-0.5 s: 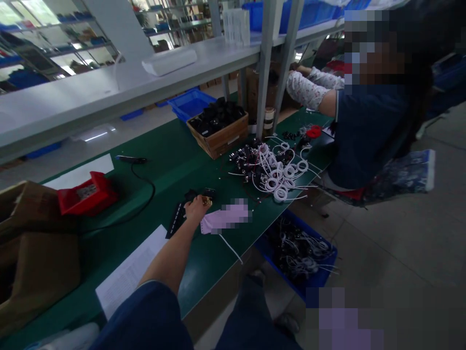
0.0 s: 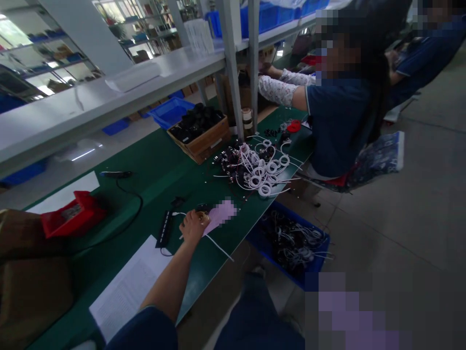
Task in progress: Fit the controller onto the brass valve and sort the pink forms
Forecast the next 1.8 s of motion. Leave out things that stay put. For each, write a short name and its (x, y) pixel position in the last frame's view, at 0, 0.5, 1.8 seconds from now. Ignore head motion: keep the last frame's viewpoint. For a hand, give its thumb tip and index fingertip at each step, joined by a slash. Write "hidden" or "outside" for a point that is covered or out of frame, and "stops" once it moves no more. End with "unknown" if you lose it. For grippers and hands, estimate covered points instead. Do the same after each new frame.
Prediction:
left hand: (206, 218)/(195, 211) (351, 275)/(344, 269) outside

